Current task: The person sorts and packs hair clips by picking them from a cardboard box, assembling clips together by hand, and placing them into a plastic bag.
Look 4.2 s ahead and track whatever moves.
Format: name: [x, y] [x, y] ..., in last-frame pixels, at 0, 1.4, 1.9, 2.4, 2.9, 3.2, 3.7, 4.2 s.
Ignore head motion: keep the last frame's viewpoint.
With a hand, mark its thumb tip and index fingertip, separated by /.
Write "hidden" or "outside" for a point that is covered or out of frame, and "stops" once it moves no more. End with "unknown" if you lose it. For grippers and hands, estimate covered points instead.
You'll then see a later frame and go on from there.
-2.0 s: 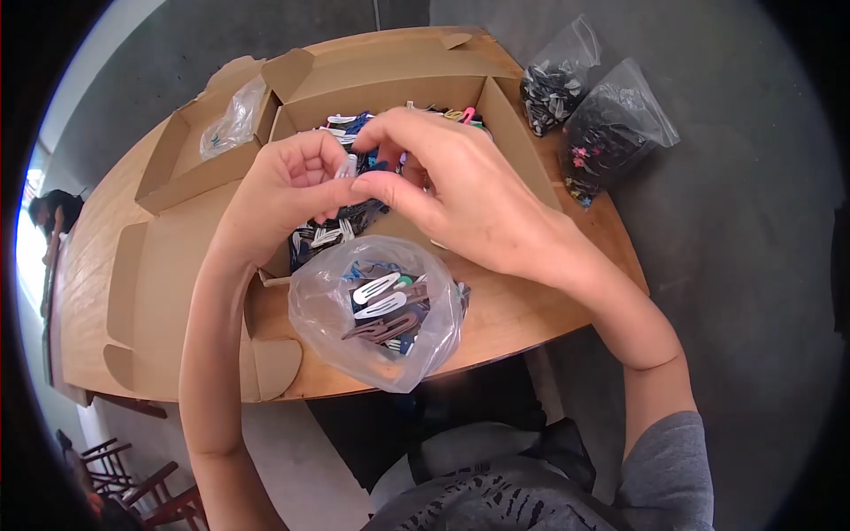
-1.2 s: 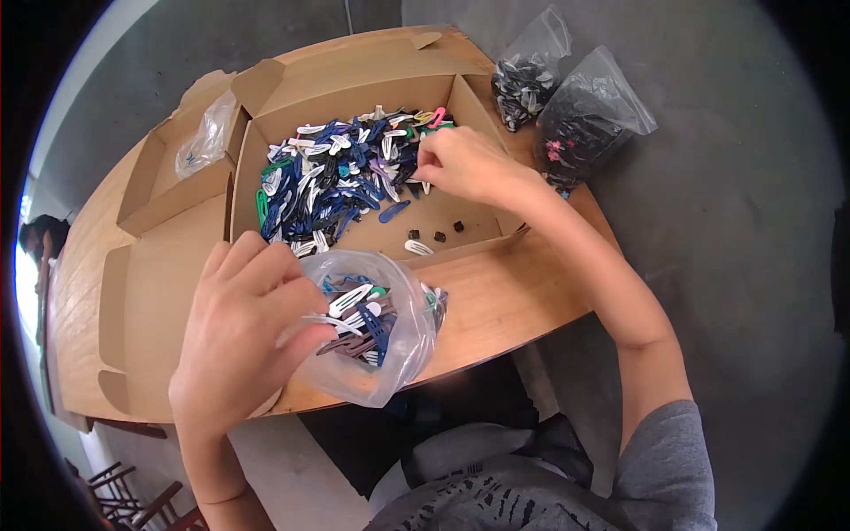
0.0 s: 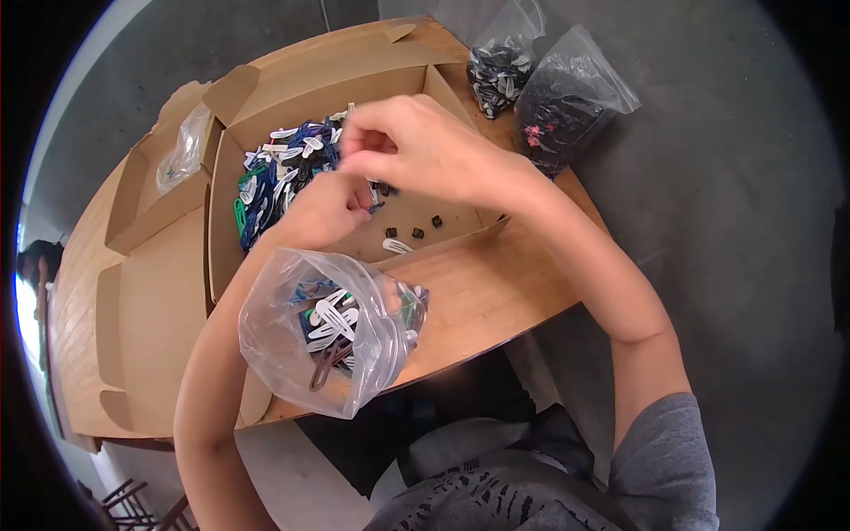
open clear plastic bag of hair clips: [332, 329] [332, 329] [332, 329] [330, 323] [326, 327] [343, 305] [374, 289] [392, 276]
black snap hair clip: hidden [358, 192] [270, 261] hidden hidden hidden hidden hidden
left hand: [358, 217]/[360, 203] [358, 200]/[362, 173] [271, 324]/[281, 306] [265, 333]/[265, 301] [229, 339]/[230, 298] [350, 374]/[289, 310] [369, 358]/[338, 307] [367, 342]/[344, 316]
right hand: [356, 165]/[365, 159] [367, 171]/[363, 162] [313, 259]/[278, 221] [391, 330]/[384, 306] [377, 302]/[398, 281] [400, 298]/[400, 280] [422, 308]/[414, 278] [424, 300]/[416, 276]

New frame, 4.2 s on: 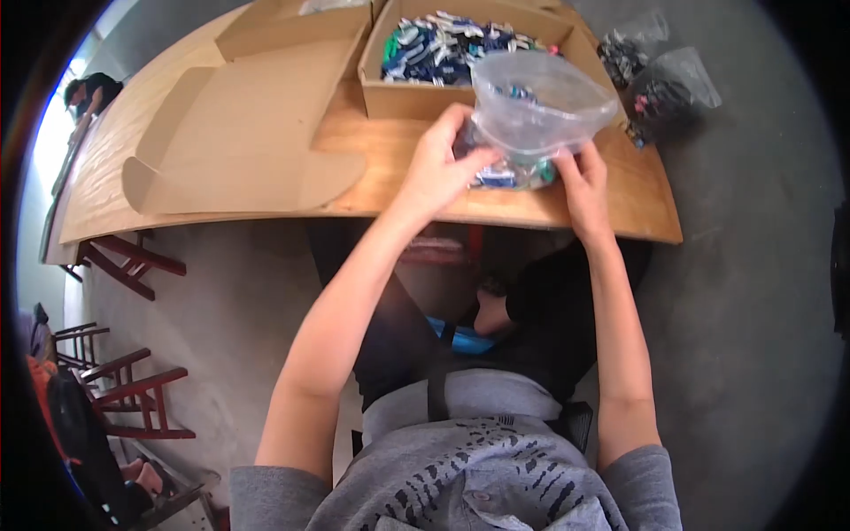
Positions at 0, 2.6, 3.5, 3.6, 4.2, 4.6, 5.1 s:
open clear plastic bag of hair clips: [531, 122] hidden [526, 121] [526, 121] [516, 119] [508, 124] [499, 126]

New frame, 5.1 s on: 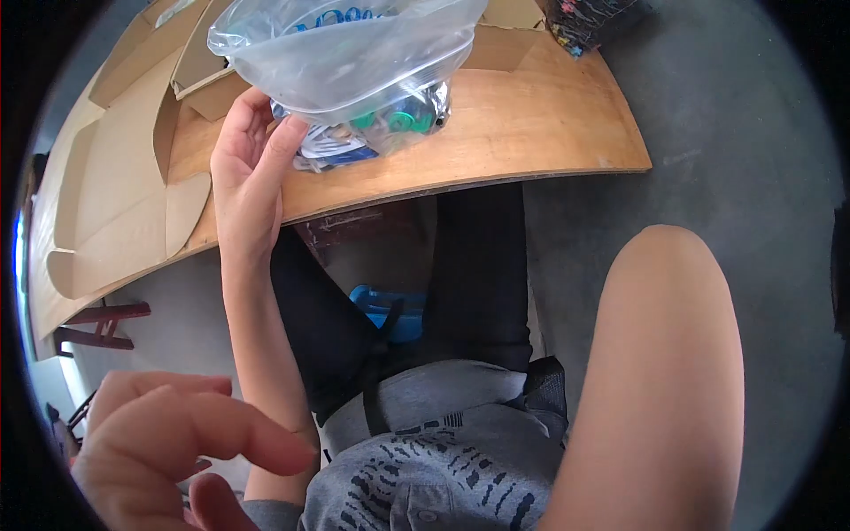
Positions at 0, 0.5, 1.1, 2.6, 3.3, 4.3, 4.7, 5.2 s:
open clear plastic bag of hair clips: [353, 73] [347, 67] [367, 97] [385, 94] [362, 112] [350, 64] [350, 59] [324, 42]
left hand: [283, 121]/[276, 78] [281, 121]/[276, 82] [285, 114]/[286, 84] [296, 111]/[296, 81] [287, 114]/[287, 83] [290, 140]/[275, 99] [296, 139]/[275, 93] [285, 118]/[274, 74]
right hand: [356, 348]/[358, 325] [422, 350]/[429, 328] [303, 420]/[305, 401] [312, 445]/[315, 433] [459, 378]/[480, 368] [455, 240]/[492, 227] [386, 225]/[421, 206] [255, 225]/[275, 194]

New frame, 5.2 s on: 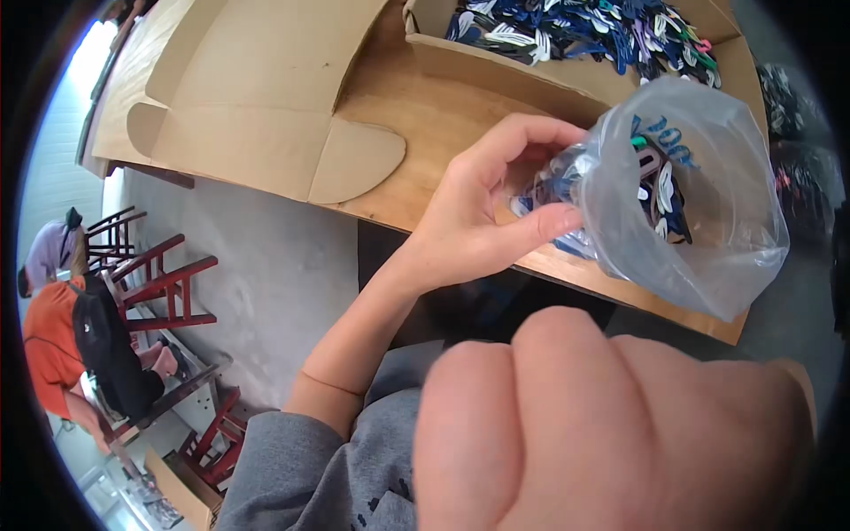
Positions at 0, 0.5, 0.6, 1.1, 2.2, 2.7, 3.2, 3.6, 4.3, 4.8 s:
open clear plastic bag of hair clips: [664, 192] [674, 198] [679, 199] [702, 198] stops
white snap hair clip: hidden hidden hidden [676, 92] [673, 38] [671, 204] [671, 204] [671, 204] hidden hidden
white snap hair clip: hidden hidden hidden hidden [676, 52] [698, 167] [632, 164] stops
black snap hair clip: hidden hidden hidden hidden hidden hidden hidden [695, 120] [688, 113] [753, 75]
left hand: [579, 224]/[578, 135] [585, 236]/[585, 147] [587, 232]/[588, 144] [575, 235]/[580, 98] [726, 32]/[720, 39] [752, 107]/[765, 87] [673, 37]/[680, 38] [652, 58]/[657, 60] [633, 76]/[629, 74] [629, 81]/[620, 77]
right hand: [534, 374]/[574, 378] [621, 358]/[660, 364] [657, 347]/[694, 357] [719, 99]/[714, 81] [740, 70]/[737, 77] [811, 218]/[817, 191] [720, 110]/[714, 106] [713, 115]/[706, 113] [709, 112]/[702, 101] unknown

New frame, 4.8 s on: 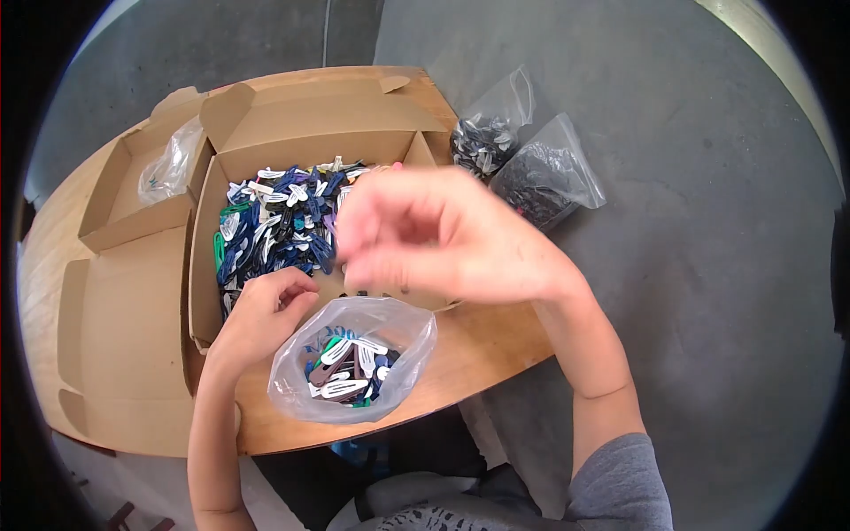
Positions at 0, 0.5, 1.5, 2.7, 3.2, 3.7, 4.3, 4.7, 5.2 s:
black snap hair clip: [337, 255] [343, 377] [343, 377] [343, 377] [343, 377] hidden hidden hidden hidden
white snap hair clip: hidden hidden [391, 230] [378, 355] [378, 355] hidden hidden hidden hidden
blue snap hair clip: hidden hidden hidden hidden [373, 284] [348, 380] [348, 380] hidden hidden
left hand: [310, 297]/[309, 294] [312, 301]/[310, 297] [312, 301]/[310, 297] [313, 303]/[311, 298] [312, 302]/[311, 297] [312, 303]/[310, 298] [306, 296]/[305, 290] [312, 268]/[322, 254] [315, 243]/[315, 236]
right hand: [359, 276]/[360, 263] [401, 236]/[400, 232] [395, 231]/[404, 228] [419, 245]/[414, 236] [396, 274]/[383, 267] [367, 238]/[372, 228] [361, 282]/[348, 266] [356, 258]/[361, 244] [363, 233]/[370, 230]

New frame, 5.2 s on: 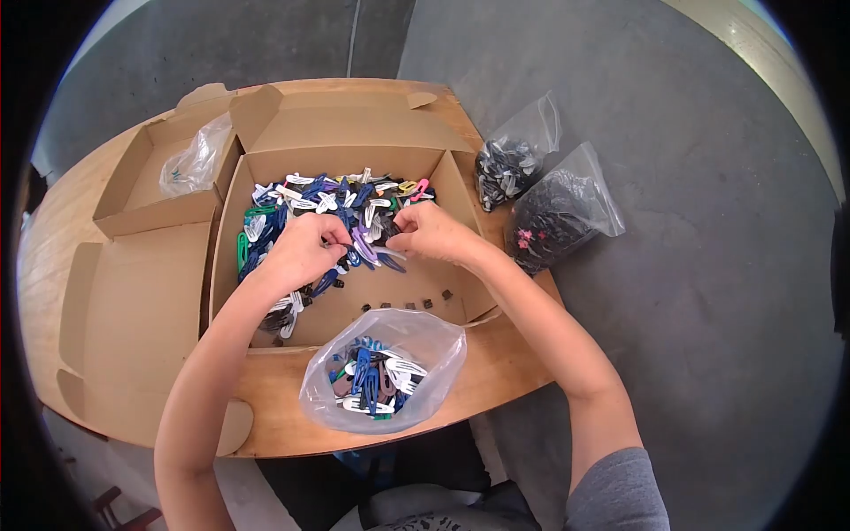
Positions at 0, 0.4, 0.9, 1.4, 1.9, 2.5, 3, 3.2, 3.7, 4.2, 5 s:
long purple hair clip: [363, 246] [363, 246] [363, 246] [366, 252] [369, 258] [358, 253] [348, 249] [346, 254] [351, 256] [359, 241] [390, 373]
white snap hair clip: hidden hidden hidden hidden hidden hidden [343, 236] [340, 235] [344, 231] [344, 218] [354, 379]
blue snap hair clip: hidden [347, 227] [376, 386] [358, 396] hidden hidden hidden hidden hidden hidden hidden
small black claw clip: hidden [410, 224] [434, 208] hidden hidden hidden hidden hidden hidden hidden hidden
navy snap hair clip: hidden hidden hidden hidden hidden hidden hidden hidden [368, 203] [394, 362] hidden
left hand: [343, 252]/[343, 245] [345, 239]/[344, 231] [372, 377]/[383, 362] [370, 269]/[384, 259] [364, 264]/[372, 253] [364, 260]/[368, 252] [347, 223]/[345, 226] [342, 223]/[341, 227] [342, 219]/[343, 225] [337, 201]/[342, 210] [292, 263]/[292, 254]
right hand: [390, 246]/[396, 244] [401, 241]/[396, 239] [432, 221]/[429, 223] [411, 253]/[411, 249] [428, 239]/[426, 235] [395, 267]/[389, 255] [409, 241]/[412, 235] [415, 260]/[421, 255] [374, 230]/[383, 229] [372, 249]/[374, 249] [422, 280]/[414, 262]

